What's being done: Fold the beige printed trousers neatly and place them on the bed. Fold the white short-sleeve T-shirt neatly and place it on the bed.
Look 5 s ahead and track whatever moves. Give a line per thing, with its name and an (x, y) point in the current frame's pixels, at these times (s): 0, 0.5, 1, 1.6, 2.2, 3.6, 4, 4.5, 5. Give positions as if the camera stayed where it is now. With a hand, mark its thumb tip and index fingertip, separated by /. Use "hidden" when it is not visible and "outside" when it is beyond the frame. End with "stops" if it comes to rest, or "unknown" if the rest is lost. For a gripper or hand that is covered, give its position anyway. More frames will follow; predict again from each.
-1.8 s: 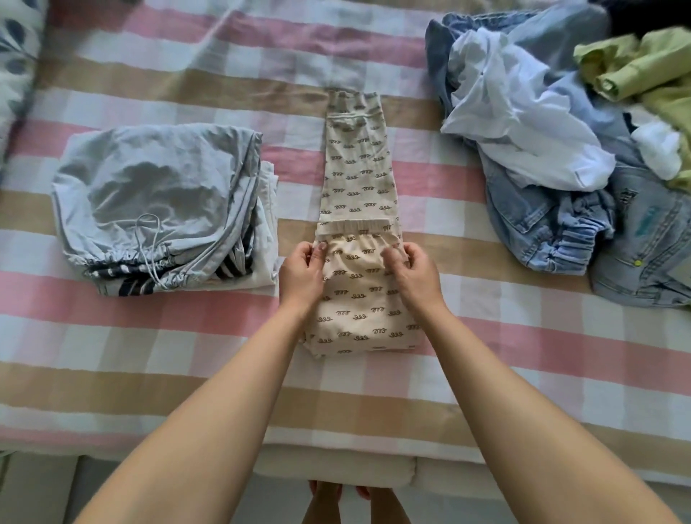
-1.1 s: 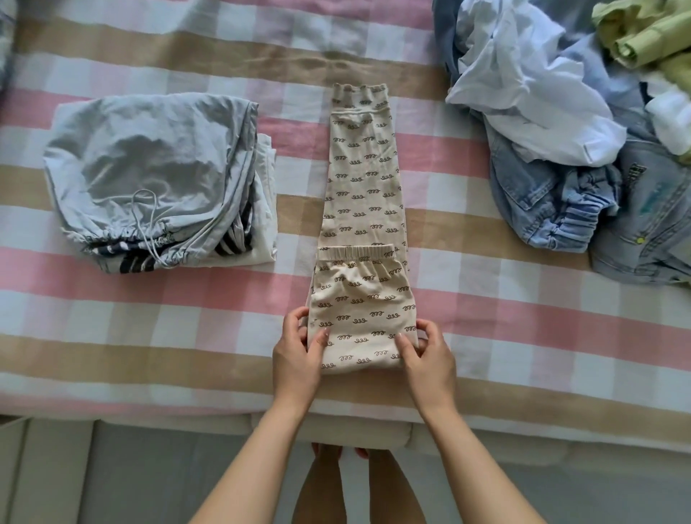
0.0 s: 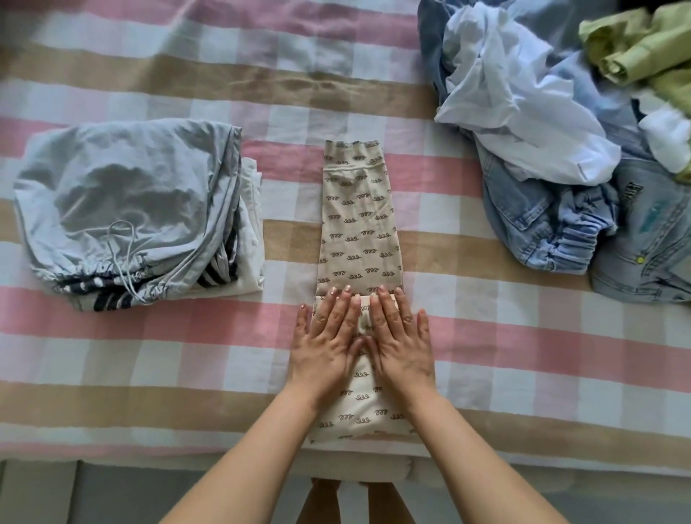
beige printed trousers: (362, 290) (361, 300) (360, 306) (362, 357) (363, 356) (154, 222) (165, 215) (136, 201) (136, 201)
white short-sleeve T-shirt: (524, 99) (524, 99) (524, 99) (524, 99) (524, 99) (524, 99) (524, 99) (524, 99) (480, 122)
left hand: (363, 334)/(350, 287) (332, 165)/(325, 162) (338, 194)/(335, 179) (309, 435)/(336, 423) (333, 360)/(306, 337) (71, 201)/(44, 192) (134, 187)/(109, 144) (259, 145)/(271, 141) (516, 134)/(533, 102)
right hand: (362, 332)/(376, 297) (371, 164)/(378, 159) (382, 193)/(386, 187) (407, 431)/(386, 420) (381, 365)/(405, 344) (162, 201)/(168, 176) (151, 175)/(154, 128) (335, 170)/(327, 148) (570, 160)/(588, 120)

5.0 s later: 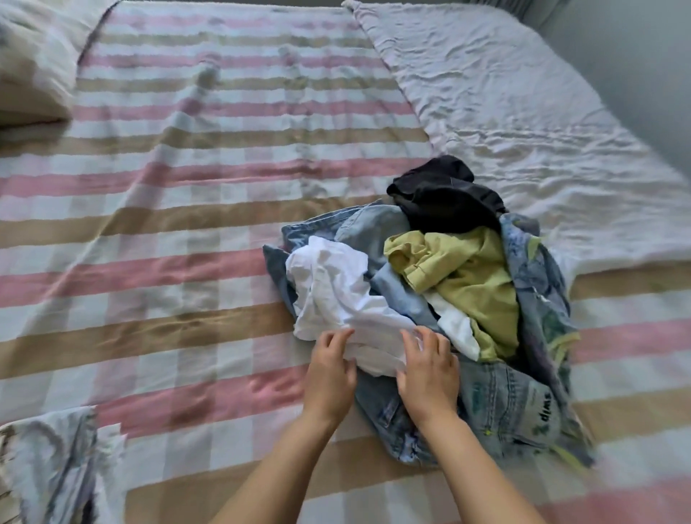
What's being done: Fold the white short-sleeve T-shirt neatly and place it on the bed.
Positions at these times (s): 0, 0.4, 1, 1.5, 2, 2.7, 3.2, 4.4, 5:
white short-sleeve T-shirt: (345, 306) (346, 306) outside outside outside outside outside outside outside
left hand: (347, 355)/(353, 326) (316, 339)/(326, 329) outside unknown
right hand: (399, 361)/(402, 326) (414, 357)/(404, 348) outside unknown

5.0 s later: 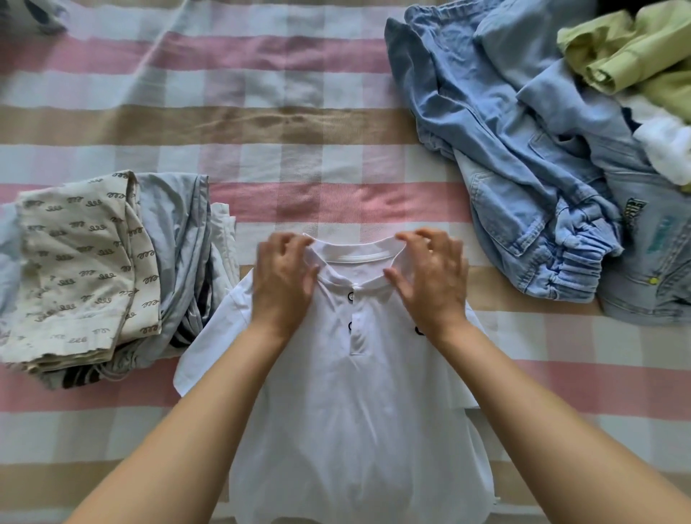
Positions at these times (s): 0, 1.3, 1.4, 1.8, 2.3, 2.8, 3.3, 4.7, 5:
white short-sleeve T-shirt: (360, 389) (377, 344) (378, 342) (395, 334) (370, 331) (351, 343) (358, 351) (338, 345) (350, 342)
left hand: (314, 265)/(306, 240) (422, 246)/(450, 232) (431, 247)/(455, 231) (473, 207)/(461, 207) (470, 215)/(462, 194) (236, 272)/(240, 256) (203, 285)/(187, 283) (113, 237)/(112, 234) (141, 273)/(133, 293)
right hand: (386, 268)/(400, 237) (434, 335)/(470, 296) (443, 333)/(461, 309) (590, 238)/(578, 241) (569, 252)/(589, 258) (398, 286)/(390, 275) (212, 343)/(227, 314) (169, 332)/(180, 305) (185, 366)/(203, 318)

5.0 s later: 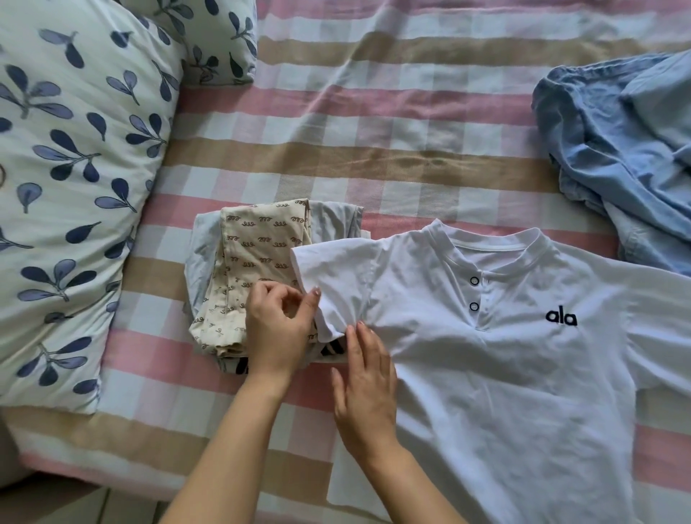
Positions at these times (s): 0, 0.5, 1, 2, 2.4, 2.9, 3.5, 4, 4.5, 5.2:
white short-sleeve T-shirt: (499, 378) (500, 380) (505, 382) (488, 380) (500, 364) (517, 359) (497, 371) (479, 366) (485, 348) (483, 345)
left hand: (318, 285)/(305, 301) (319, 350)/(310, 349) (363, 269)/(363, 238) (461, 311)/(452, 270) (641, 314)/(637, 280) (681, 290)/(690, 290) (531, 281)/(540, 272) (403, 236)/(390, 238) (404, 227)/(396, 214) (351, 442)/(351, 452)
right hand: (330, 373)/(347, 331) (354, 361)/(354, 330) (410, 288)/(392, 276) (528, 311)/(533, 283) outside outside (525, 371)/(534, 364) (579, 259)/(582, 267) (596, 243)/(607, 229) (668, 519)/(666, 515)

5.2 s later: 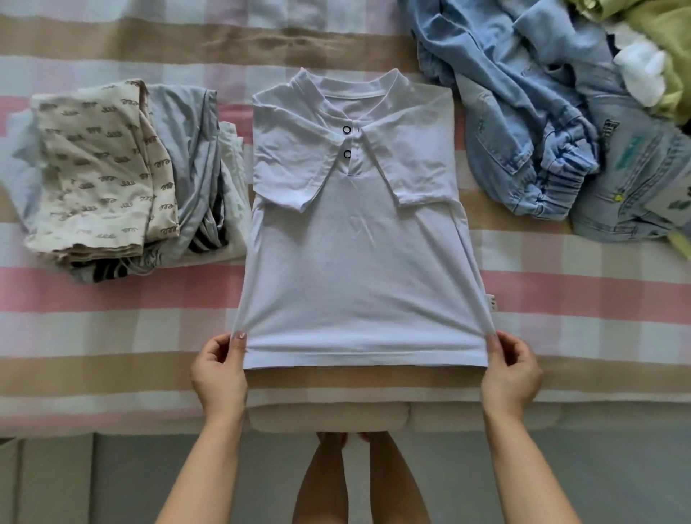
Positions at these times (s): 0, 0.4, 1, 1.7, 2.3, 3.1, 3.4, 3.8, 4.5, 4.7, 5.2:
white short-sleeve T-shirt: (360, 229) (362, 234) (373, 281) (371, 209) (372, 213) (372, 200) (370, 202) (369, 213) (368, 240) (365, 242) (367, 235)
left hand: (240, 330)/(241, 338) (240, 366)/(248, 354) (248, 425)/(258, 413) (236, 155)/(238, 161) (270, 156)/(265, 147) (379, 216)/(376, 191) (277, 243)/(251, 230) (245, 268)/(248, 271) (396, 231)/(403, 223) (461, 207)/(458, 200) (463, 210)/(456, 190)
right hand: (491, 333)/(491, 332) (501, 363)/(489, 351) (513, 413)/(506, 404) (499, 139)/(496, 143) (465, 148)/(461, 139) (392, 222)/(392, 200) (469, 233)/(485, 229) (492, 252)/(493, 265) (481, 289)/(479, 288) (470, 290)/(469, 289) (461, 284)/(470, 287)

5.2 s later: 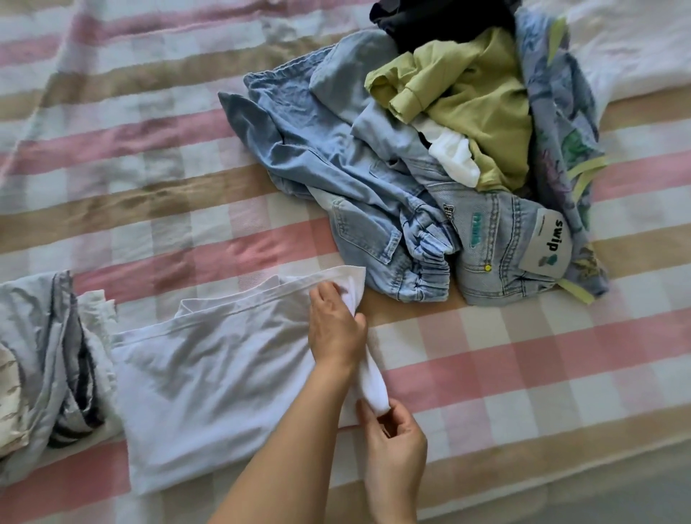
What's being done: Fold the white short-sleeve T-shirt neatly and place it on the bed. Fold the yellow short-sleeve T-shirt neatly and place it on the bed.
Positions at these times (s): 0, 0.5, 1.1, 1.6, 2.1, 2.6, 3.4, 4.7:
white short-sleeve T-shirt: (243, 378) (187, 391) (186, 393) (196, 391) outside outside outside hidden
yellow short-sleeve T-shirt: (462, 97) (462, 97) (462, 97) (462, 97) (462, 97) (462, 97) (462, 97) (444, 113)
left hand: (352, 312)/(339, 293) (157, 357)/(157, 340) (139, 430)/(115, 420) (162, 389)/(165, 382) outside outside outside (458, 159)/(459, 142)
right hand: (358, 402)/(361, 409) (150, 485)/(132, 491) (234, 379)/(249, 352) (224, 358)/(230, 372) outside outside/(9, 339) outside (484, 152)/(484, 163)

